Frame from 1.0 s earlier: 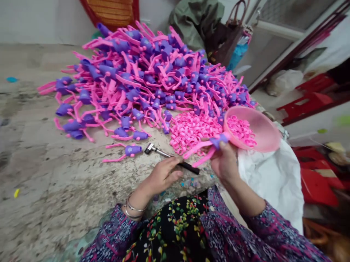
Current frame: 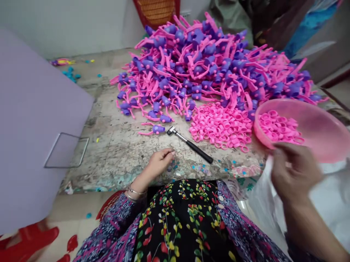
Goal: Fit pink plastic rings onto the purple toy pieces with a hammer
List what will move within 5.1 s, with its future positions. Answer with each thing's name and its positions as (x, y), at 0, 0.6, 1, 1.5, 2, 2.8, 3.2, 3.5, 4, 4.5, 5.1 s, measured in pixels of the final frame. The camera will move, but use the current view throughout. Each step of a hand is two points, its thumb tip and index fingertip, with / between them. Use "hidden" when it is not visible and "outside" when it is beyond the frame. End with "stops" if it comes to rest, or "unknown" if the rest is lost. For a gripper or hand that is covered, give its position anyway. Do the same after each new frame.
purple toy with pink legs: (157, 130) (160, 130) (158, 133) (167, 142) (168, 142) (163, 147) (164, 147) (161, 143) (162, 141) (169, 146) (171, 146)
pink plastic ring: hidden hidden hidden (183, 133) (179, 140) (177, 142) (177, 143) (176, 144) (177, 142) stops
left hand: (174, 153)/(176, 155) (157, 134)/(161, 125) (156, 137)/(158, 129) (174, 147)/(171, 139) (175, 147)/(175, 140) (173, 148)/(167, 142) (174, 146)/(166, 142) (174, 144)/(165, 138) (175, 143)/(167, 138) (178, 150)/(173, 141) (173, 151)/(173, 141)
right hand: (268, 154)/(264, 144) (192, 115)/(195, 113) (186, 133)/(188, 132) (182, 139)/(183, 130) (178, 146)/(177, 137) (174, 144)/(176, 143) (174, 144)/(176, 148) (175, 146)/(174, 141) (175, 148)/(173, 141) (180, 146)/(177, 140) (179, 148)/(175, 139)

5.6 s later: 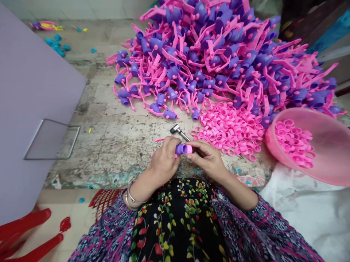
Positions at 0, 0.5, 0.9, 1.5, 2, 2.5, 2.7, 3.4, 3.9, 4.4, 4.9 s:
left hand: (177, 153)/(181, 144) (178, 149)/(182, 141) (178, 151)/(183, 141) (180, 152)/(177, 148) (182, 146)/(181, 162) (176, 143)/(180, 163) (176, 143)/(179, 163) stops
right hand: (187, 156)/(184, 146) (183, 153)/(183, 148) (183, 151)/(182, 148) (187, 159)/(184, 153) (188, 157)/(182, 150) (185, 156)/(183, 143) (185, 155)/(185, 143) (184, 153)/(182, 144) stops

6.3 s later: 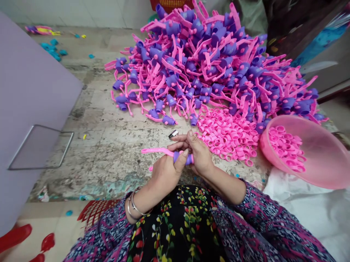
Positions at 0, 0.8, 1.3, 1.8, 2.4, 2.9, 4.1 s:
small hammer with black handle: (174, 135) (174, 135) (174, 135) (174, 135) (174, 135) (194, 152) (189, 149)
purple toy with pink legs: (181, 157) (182, 160) (183, 160) (185, 164) (184, 158) (182, 156) (157, 144)
pink plastic ring: (192, 159) (193, 160) (193, 162) (195, 168) (193, 157) (189, 153) (159, 137)
left hand: (186, 150)/(184, 155) (186, 152)/(184, 164) (187, 154)/(187, 155) (191, 159)/(187, 160) (183, 147)/(188, 162) (178, 145)/(184, 165) (147, 133)/(164, 146)
right hand: (192, 128)/(173, 139) (191, 131)/(173, 143) (190, 135)/(173, 146) (181, 143)/(173, 150) (198, 134)/(186, 138) (206, 167)/(205, 162) (200, 163)/(199, 158)

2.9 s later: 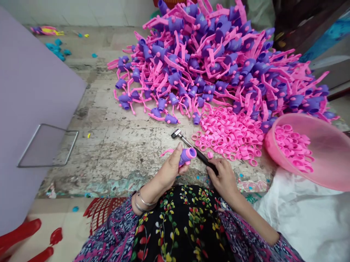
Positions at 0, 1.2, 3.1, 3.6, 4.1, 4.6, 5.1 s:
small hammer with black handle: (196, 151) (192, 148) (221, 128) (192, 143) (212, 136) (188, 145) (193, 151)
purple toy with pink legs: (185, 155) (159, 143) (162, 130) (165, 133) (165, 129) (165, 134) hidden
pink plastic ring: (191, 153) (162, 136) (167, 125) (169, 127) (170, 124) hidden hidden
left hand: (181, 144)/(187, 165) (150, 132)/(167, 145) (155, 125)/(161, 132) (158, 123)/(163, 131) stops
right hand: (209, 167)/(207, 162) (203, 162)/(202, 158) (213, 157)/(210, 142) (206, 161)/(201, 148) (210, 161)/(205, 147) (201, 163)/(196, 150) (202, 163)/(200, 153)

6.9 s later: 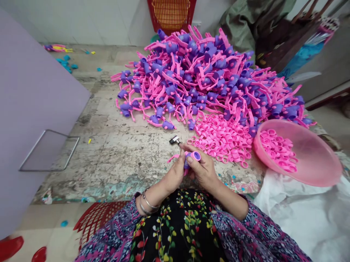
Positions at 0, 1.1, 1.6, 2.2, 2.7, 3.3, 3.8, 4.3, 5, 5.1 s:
purple toy with pink legs: (189, 159) outside hidden hidden hidden hidden hidden hidden hidden hidden
purple toy with pink legs: (168, 126) (168, 126) (168, 126) (168, 126) (165, 125) (193, 133) (194, 169) (184, 181) (167, 159) (168, 155)
left hand: (182, 153)/(197, 159) (207, 180)/(208, 178) (208, 181)/(208, 184) (204, 179)/(206, 178) (189, 167)/(190, 172) (168, 152)/(165, 142) (169, 162)/(165, 150) (184, 175)/(189, 171) (178, 161)/(179, 156) (180, 159)/(180, 154)
right hand: (187, 157)/(182, 147) outside unknown

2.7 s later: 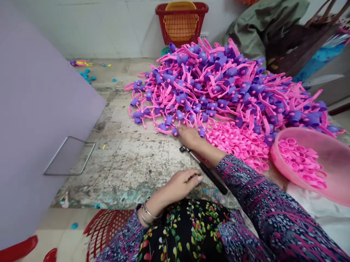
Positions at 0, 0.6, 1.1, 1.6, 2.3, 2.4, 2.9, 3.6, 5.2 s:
purple toy with pink legs: (176, 132) (205, 141) (207, 179) (197, 192) (178, 167) (179, 164) (186, 167) (183, 166) (186, 175)
pink plastic ring: hidden hidden hidden hidden hidden (216, 146) (199, 172) (199, 174) (225, 174)
left hand: (202, 177)/(203, 182) (180, 160)/(176, 149) (182, 171)/(177, 158) (197, 186)/(201, 181) (190, 170)/(191, 164) (192, 168)/(191, 162) (201, 173)/(198, 170) (198, 172)/(193, 174) (201, 183)/(201, 167)
right hand: (179, 135)/(176, 129) (207, 144)/(204, 145) (211, 186)/(208, 182) (202, 199)/(198, 194) (210, 149)/(207, 148) (216, 144)/(215, 142) (202, 170)/(198, 168) (201, 179)/(197, 170) (227, 174)/(219, 171)

